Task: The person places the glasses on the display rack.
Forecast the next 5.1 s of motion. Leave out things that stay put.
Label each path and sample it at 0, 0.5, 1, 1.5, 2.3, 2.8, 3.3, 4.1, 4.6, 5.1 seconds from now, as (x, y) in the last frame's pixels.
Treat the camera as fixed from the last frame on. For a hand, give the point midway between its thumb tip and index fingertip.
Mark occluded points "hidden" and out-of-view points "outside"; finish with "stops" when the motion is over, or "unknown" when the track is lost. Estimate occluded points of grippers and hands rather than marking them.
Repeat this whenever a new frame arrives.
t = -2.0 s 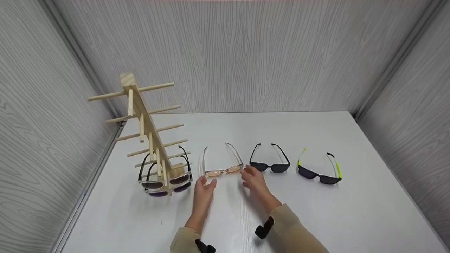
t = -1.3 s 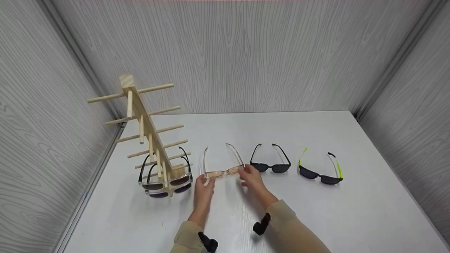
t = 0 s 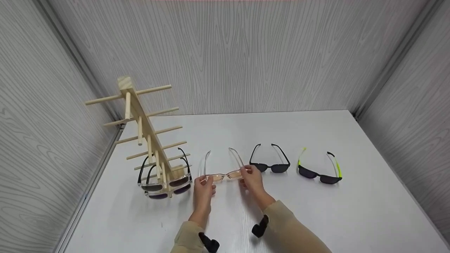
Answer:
clear-framed glasses with peach lenses: (226, 175) (228, 178) (229, 179) (230, 178) (233, 176) (232, 174) (228, 175) (219, 177) (211, 178) (200, 178)
left hand: (206, 172) (206, 175) (206, 175) (207, 173) (208, 172) (206, 172) (201, 174) (192, 182) (184, 185) (172, 185)
right hand: (240, 164) (241, 166) (244, 166) (246, 164) (250, 161) (251, 159) (246, 157) (236, 155) (225, 153) (214, 152)

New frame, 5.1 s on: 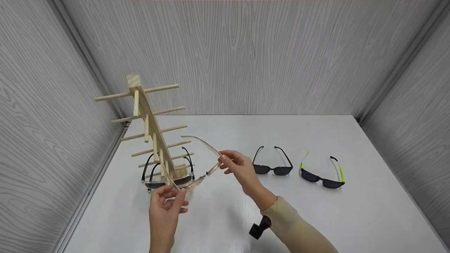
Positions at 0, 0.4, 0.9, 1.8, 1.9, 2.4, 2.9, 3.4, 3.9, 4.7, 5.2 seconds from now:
clear-framed glasses with peach lenses: (203, 177) (194, 176) (181, 175) (167, 170) (166, 170) (164, 170) stops
left hand: (176, 183) (164, 180) (151, 174) (135, 166) (134, 166) (133, 165) (134, 168) (135, 174) (145, 182) (170, 190) (184, 190)
right hand: (217, 152) (209, 154) (202, 154) (192, 158) (191, 159) (187, 161) (189, 165) (199, 168) (208, 173) (224, 179) (237, 181)

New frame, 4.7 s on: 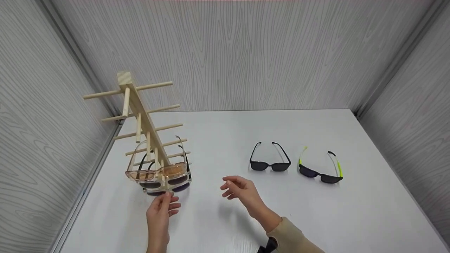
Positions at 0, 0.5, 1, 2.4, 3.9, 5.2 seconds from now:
left hand: (167, 189) (182, 189) (196, 188) (225, 181) (243, 164) (249, 158)
right hand: (222, 177) (235, 179) (247, 177) (280, 176) (291, 166) (286, 160)

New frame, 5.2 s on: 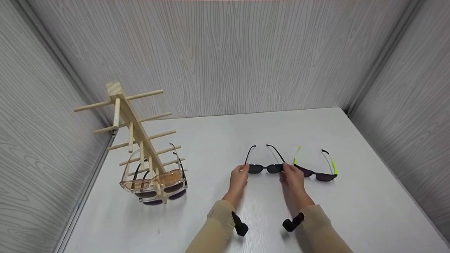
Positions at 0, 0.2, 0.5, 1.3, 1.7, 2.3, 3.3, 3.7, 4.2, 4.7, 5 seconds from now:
all-black sunglasses: (265, 167) (264, 169) (264, 170) (265, 175) (263, 175) (259, 175) (253, 172) (250, 171) (246, 169) (236, 168) (230, 169)
left hand: (245, 161) (244, 162) (243, 164) (243, 170) (241, 169) (236, 168) (227, 166) (223, 167) (218, 166) (206, 168) (199, 169)
right hand: (280, 161) (280, 161) (279, 162) (280, 165) (280, 166) (275, 166) (270, 161) (267, 158) (262, 155) (253, 153) (246, 151)

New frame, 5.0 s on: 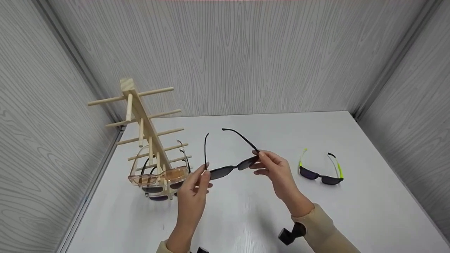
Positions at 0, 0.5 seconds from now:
all-black sunglasses: (236, 167) (222, 166)
left hand: (205, 166) (190, 167)
right hand: (253, 151) (239, 147)

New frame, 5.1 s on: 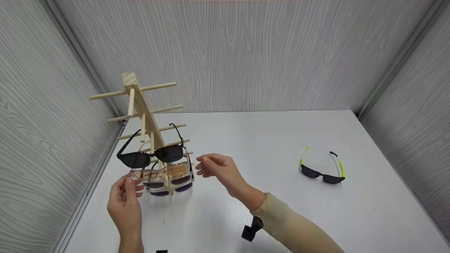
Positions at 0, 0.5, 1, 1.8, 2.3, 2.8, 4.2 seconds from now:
left hand: (128, 172) (143, 177) (157, 181) (181, 185) (193, 186) (205, 183) (245, 184)
right hand: (196, 157) (207, 164) (221, 168) (237, 174) (251, 175) (260, 175) (295, 184)

